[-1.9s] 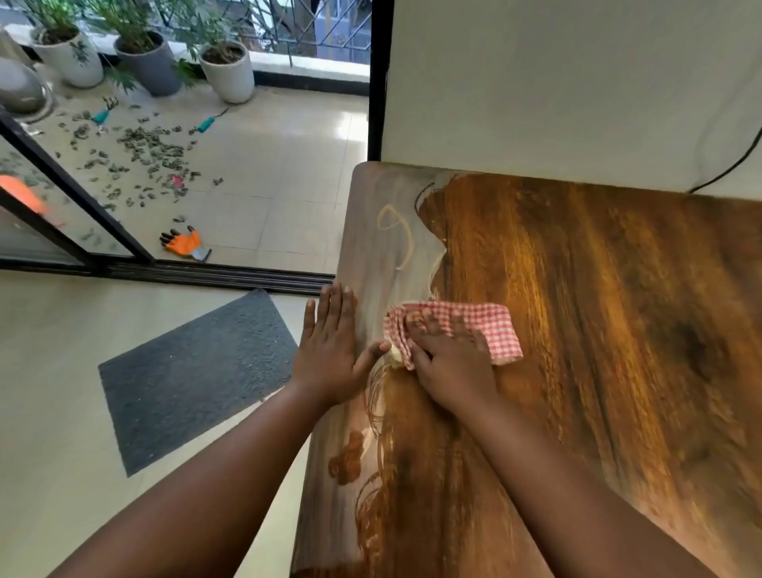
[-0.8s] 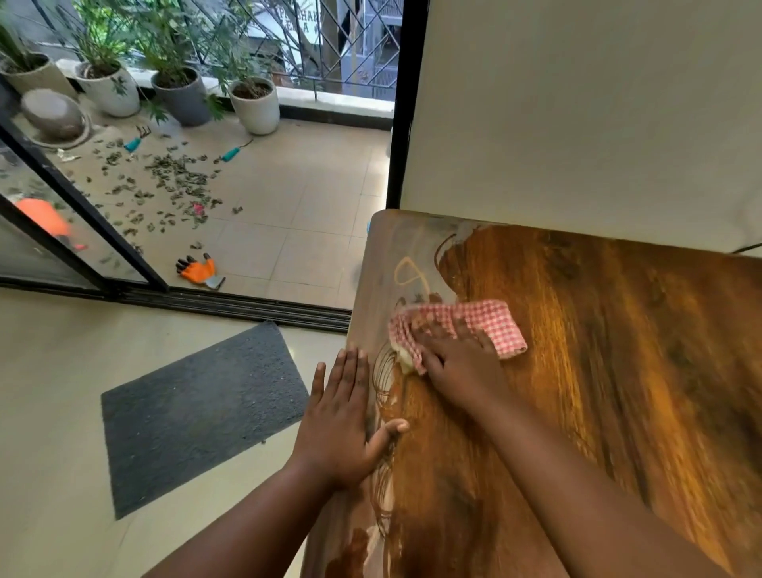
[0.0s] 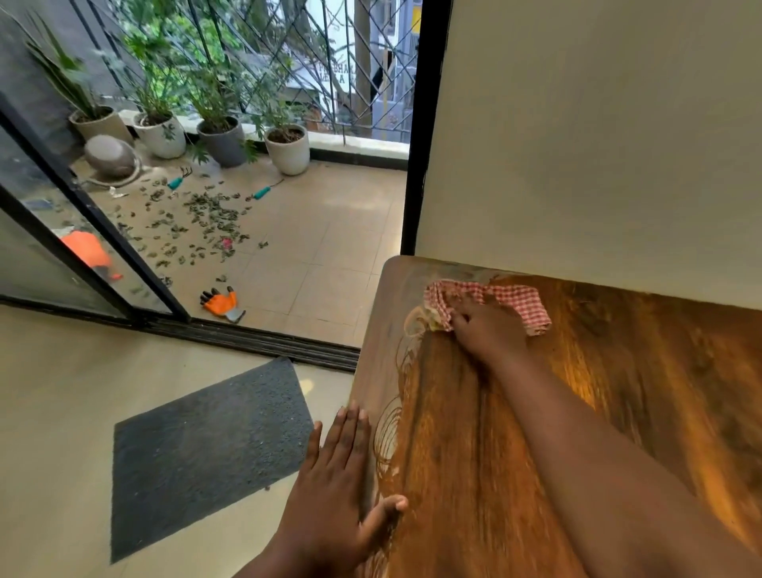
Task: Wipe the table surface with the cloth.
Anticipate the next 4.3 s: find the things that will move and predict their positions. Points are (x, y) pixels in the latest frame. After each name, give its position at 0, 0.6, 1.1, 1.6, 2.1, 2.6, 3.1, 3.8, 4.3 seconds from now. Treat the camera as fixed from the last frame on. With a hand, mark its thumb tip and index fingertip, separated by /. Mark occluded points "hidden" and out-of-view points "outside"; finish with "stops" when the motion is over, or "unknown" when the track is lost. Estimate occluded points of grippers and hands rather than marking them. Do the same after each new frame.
red and white checkered cloth: (488, 305) (502, 286) (517, 290) (459, 280) (427, 272) (425, 274) (419, 295) (427, 323) (438, 346)
left hand: (402, 490)/(363, 408) (372, 446)/(357, 433) (398, 457)/(363, 415) (397, 458)/(361, 423) (401, 474)/(359, 423) (403, 491)/(364, 409) (400, 494)/(362, 408) (400, 494)/(353, 406) (397, 490)/(340, 404)
right hand: (453, 308)/(448, 293) (464, 275)/(464, 284) (475, 281)/(475, 280) (419, 278)/(425, 270) (394, 275)/(390, 259) (386, 278)/(386, 260) (385, 308)/(379, 290) (397, 337)/(388, 321) (403, 359)/(396, 336)

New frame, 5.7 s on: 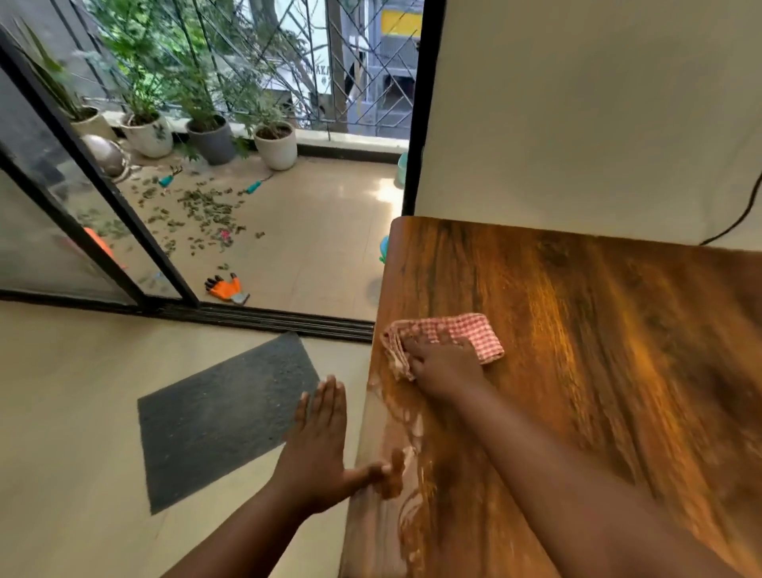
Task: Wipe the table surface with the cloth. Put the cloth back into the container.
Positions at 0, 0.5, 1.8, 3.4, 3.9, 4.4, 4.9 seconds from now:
red and white checkered cloth: (443, 338) (429, 395) outside outside outside outside hidden
left hand: (390, 464)/(334, 380) (384, 522)/(348, 404) outside outside unknown
right hand: (408, 353)/(402, 334) (380, 407)/(381, 376) outside outside outside outside unknown

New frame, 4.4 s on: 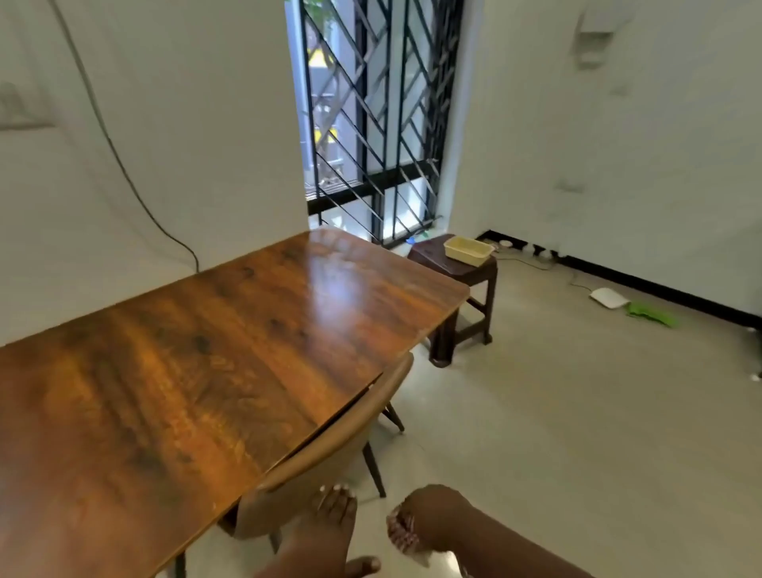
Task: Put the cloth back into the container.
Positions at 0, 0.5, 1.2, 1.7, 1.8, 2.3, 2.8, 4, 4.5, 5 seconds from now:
red and white checkered cloth: (405, 533) (494, 528) (598, 469) (602, 400) (600, 385) (592, 343) (579, 305) (509, 248) (505, 236) (485, 232)
left hand: (385, 546)/(349, 539) (480, 536)/(454, 469) (592, 482)/(559, 436) (586, 406)/(562, 376) (582, 390)/(561, 363) (584, 349)/(561, 333) (579, 315)/(553, 307) (509, 237)/(506, 240) (497, 216)/(494, 219) (471, 225)/(462, 222)
right hand: (406, 523)/(411, 516) (513, 543)/(494, 526) (613, 482)/(592, 468) (621, 412)/(596, 399) (617, 394)/(594, 382) (599, 347)/(586, 338) (584, 302)/(573, 298) (522, 247)/(512, 246) (517, 240)/(511, 244) (499, 233)/(496, 234)

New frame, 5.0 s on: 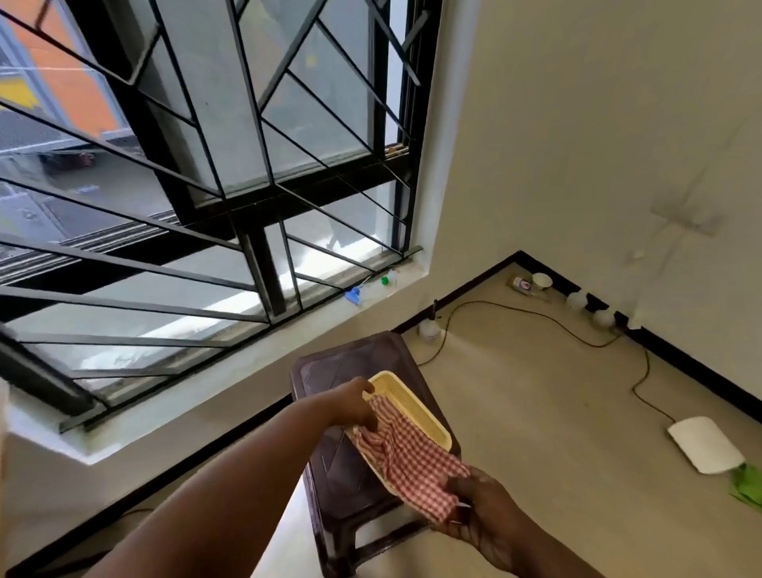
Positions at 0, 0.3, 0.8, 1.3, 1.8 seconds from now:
red and white checkered cloth: (408, 459) (399, 426) (400, 423) (397, 425) (397, 415)
left hand: (376, 425)/(371, 387) (365, 393)/(370, 376) (372, 398)/(379, 397) (368, 412)/(380, 399) (389, 435)/(380, 401)
right hand: (441, 489)/(438, 476) (422, 453)/(425, 445) (418, 437)/(429, 421) (410, 438)/(419, 423) (391, 457)/(391, 441)

